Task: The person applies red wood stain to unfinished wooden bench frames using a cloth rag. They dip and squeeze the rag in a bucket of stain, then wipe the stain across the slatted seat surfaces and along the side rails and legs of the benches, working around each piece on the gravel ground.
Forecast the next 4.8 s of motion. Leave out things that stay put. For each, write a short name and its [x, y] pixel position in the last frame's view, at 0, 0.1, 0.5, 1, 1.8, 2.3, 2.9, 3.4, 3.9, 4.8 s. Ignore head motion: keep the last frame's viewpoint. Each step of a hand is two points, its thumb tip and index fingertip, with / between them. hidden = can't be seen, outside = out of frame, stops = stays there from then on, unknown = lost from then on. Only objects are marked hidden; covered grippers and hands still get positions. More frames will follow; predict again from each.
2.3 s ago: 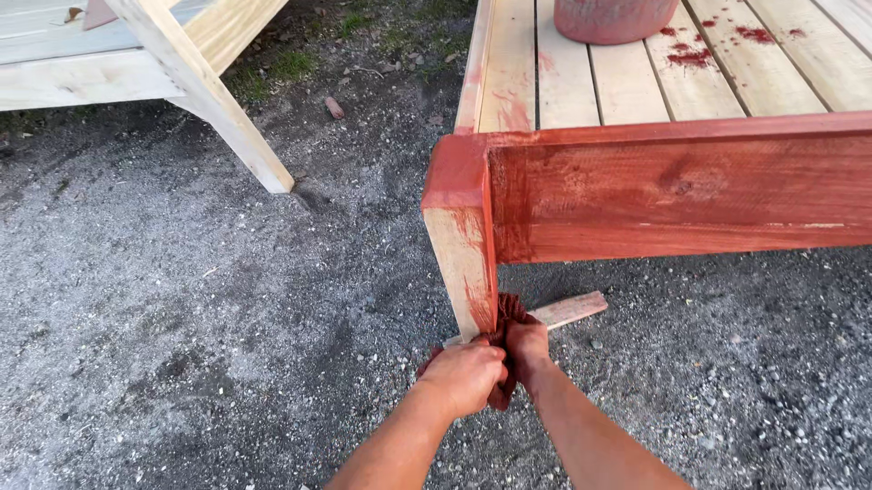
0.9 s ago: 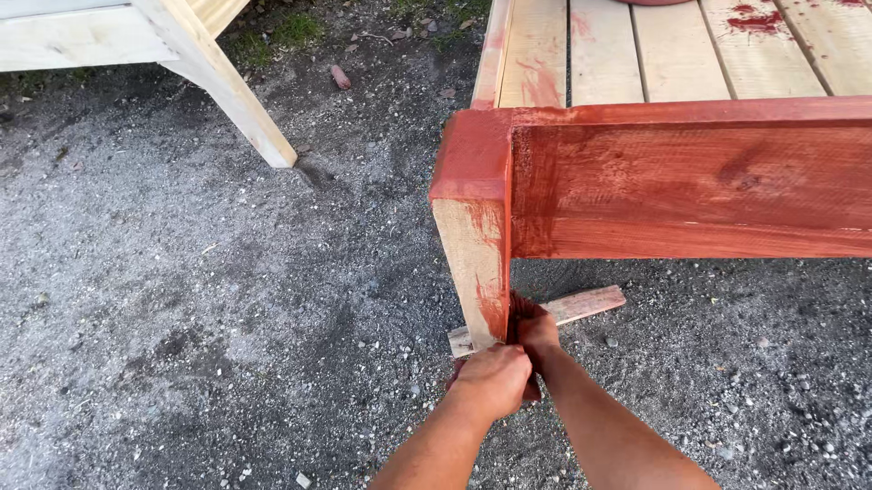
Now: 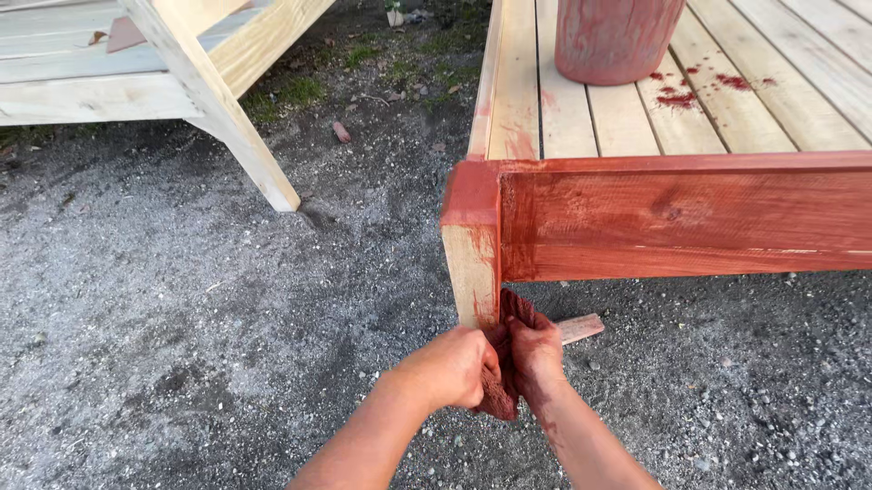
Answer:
red-stained cloth rag: [503, 361] [499, 357] [492, 266] [502, 366] [507, 370] [508, 379] [532, 359] [512, 351] stops
left hand: [472, 386]/[494, 381] [462, 378]/[490, 373] [461, 328]/[506, 309] [472, 394]/[493, 384] [487, 406]/[497, 398] [494, 409]/[499, 405] [550, 401]/[545, 336] [491, 308]/[450, 307] stops
right hand: [505, 304]/[501, 294] [505, 297]/[496, 283] [496, 185]/[489, 159] [509, 322]/[507, 299] [504, 312]/[506, 307] [496, 313]/[493, 311] [558, 346]/[528, 337] [517, 294]/[514, 294] [501, 285]/[494, 285] [506, 286]/[514, 292]

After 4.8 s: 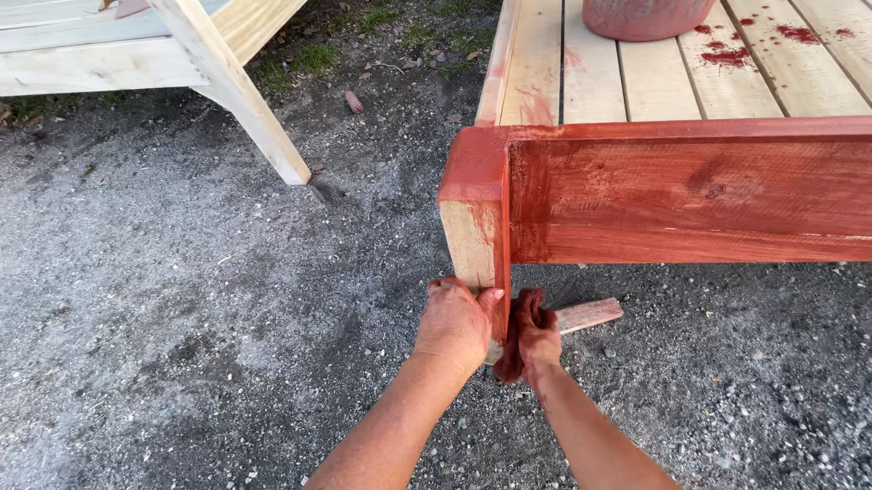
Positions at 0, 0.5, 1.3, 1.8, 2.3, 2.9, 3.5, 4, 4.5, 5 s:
red-stained cloth rag: [519, 336] [516, 349] [523, 332] [524, 366] [553, 330] [523, 337] [516, 352] [512, 333] [544, 282] [466, 199]
left hand: [497, 290]/[453, 292] [498, 293]/[452, 294] [497, 291]/[449, 293] [499, 289]/[451, 293] [498, 290]/[449, 292] [502, 288]/[455, 289] [507, 285]/[460, 284] [506, 269]/[464, 271] [467, 257]/[447, 261] [411, 257]/[393, 262]
right hand: [515, 271]/[524, 276] [517, 299]/[522, 293] [517, 280]/[515, 274] [521, 323]/[506, 321] [561, 285]/[543, 274] [514, 286]/[502, 289] [516, 296]/[502, 293] [517, 262]/[497, 255] [552, 215]/[531, 216] [475, 255]/[433, 231]

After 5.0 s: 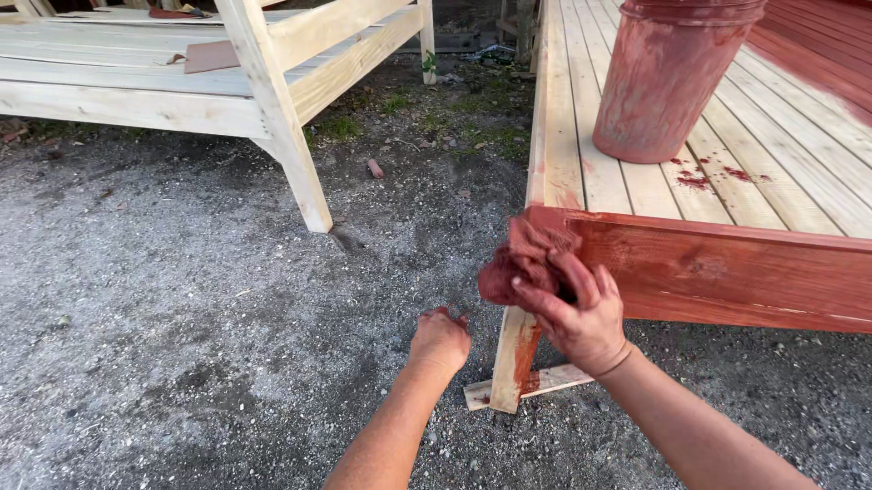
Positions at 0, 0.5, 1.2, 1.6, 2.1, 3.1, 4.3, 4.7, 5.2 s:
red-stained cloth rag: [531, 261] [515, 351] [512, 329] [515, 354] [523, 304] [550, 271] [542, 272] [536, 214] [539, 268]
left hand: [472, 302]/[451, 306] [466, 331]/[449, 312] [461, 287]/[451, 254] [494, 280]/[460, 243] [471, 271]/[437, 241] [460, 297]/[439, 262] [465, 292]/[445, 259] [465, 271]/[445, 234] [532, 312]/[536, 257]
right hand: [529, 304]/[510, 281] [530, 381]/[503, 365] [519, 359]/[493, 345] [519, 380]/[482, 363] [535, 336]/[512, 327] [560, 302]/[530, 290] [559, 304]/[527, 275] [507, 217]/[511, 181] [532, 279]/[540, 226]

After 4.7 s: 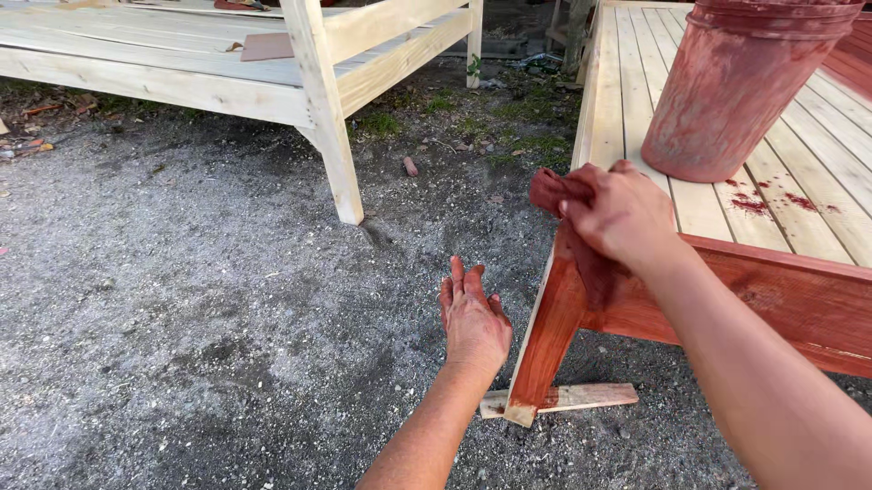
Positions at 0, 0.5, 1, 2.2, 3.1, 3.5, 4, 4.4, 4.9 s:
red-stained cloth rag: [579, 225] [576, 282] [517, 367] [508, 415] [520, 424] [511, 415] [511, 428] [497, 413] [513, 422]
left hand: [496, 277]/[479, 237] [564, 327]/[572, 270] [550, 347]/[535, 316] [503, 410]/[513, 371] [510, 434]/[520, 411] [488, 422]/[504, 396] [497, 415]/[512, 378] [482, 419]/[488, 382] [512, 433]/[506, 398]
right hand: [547, 225]/[555, 188] [567, 293]/[581, 238] [518, 398]/[548, 307] [539, 413]/[512, 399] [529, 394]/[502, 386] [536, 388]/[519, 376] [521, 419]/[507, 412] [507, 380]/[498, 377] [519, 401]/[507, 379]

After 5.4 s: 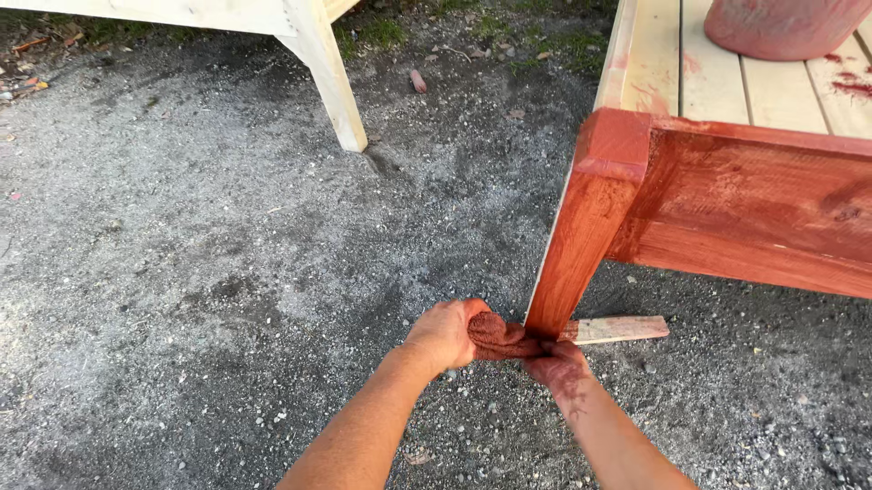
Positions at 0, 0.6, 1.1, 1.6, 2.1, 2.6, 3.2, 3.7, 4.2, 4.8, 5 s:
red-stained cloth rag: [503, 339] [498, 328] [458, 357] [499, 369] [525, 362] [516, 342] [530, 256] [607, 64] [627, 122] [720, 176] [657, 93]
left hand: [484, 338]/[493, 314] [483, 318]/[511, 262] [487, 328]/[507, 281] [492, 374]/[507, 349] [509, 372]/[529, 355] [485, 351]/[504, 327] [486, 283]/[519, 251] [575, 118]/[592, 27] outside [507, 14]/[529, 17] [495, 11]/[518, 7]
right hand: [539, 316]/[533, 291] [539, 302]/[519, 286] [523, 324]/[456, 331] [506, 345]/[487, 332] [526, 323]/[503, 316] [541, 319]/[526, 297] [579, 205]/[546, 177] outside [621, 210]/[701, 120] [661, 221]/[836, 98] [645, 140]/[697, 3]

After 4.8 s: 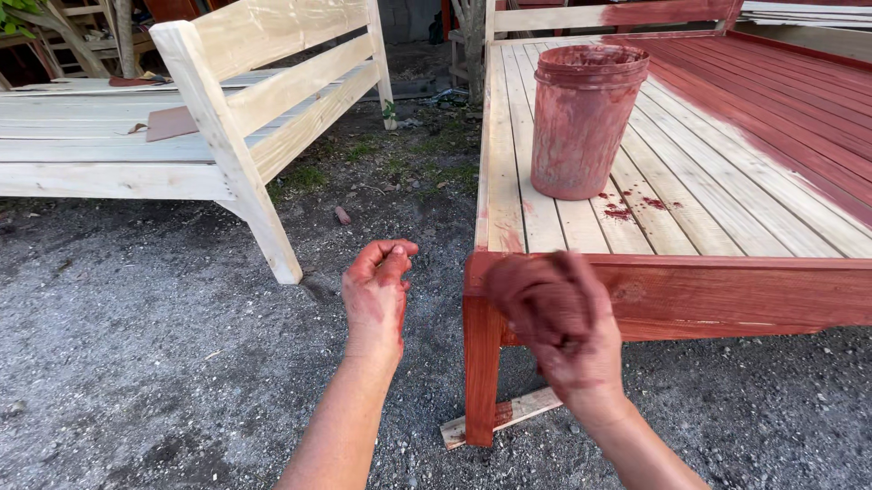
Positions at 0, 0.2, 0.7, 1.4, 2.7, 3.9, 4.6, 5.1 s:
red-stained cloth rag: [540, 297] [497, 256] [495, 329] [571, 335] [778, 334] [751, 331] [849, 341] [598, 292]
left hand: [407, 230]/[420, 228] [400, 231]/[412, 227] [398, 252]/[407, 249] [473, 250]/[481, 249] [501, 226]/[511, 227] [567, 248]/[572, 250] [548, 247]/[555, 246] [491, 250]/[498, 250]
right hand: [519, 326]/[575, 254] [499, 280]/[501, 216] [512, 360]/[486, 307] [577, 354]/[580, 318] [772, 338]/[799, 317] [770, 333]/[799, 321] outside [600, 285]/[636, 284]

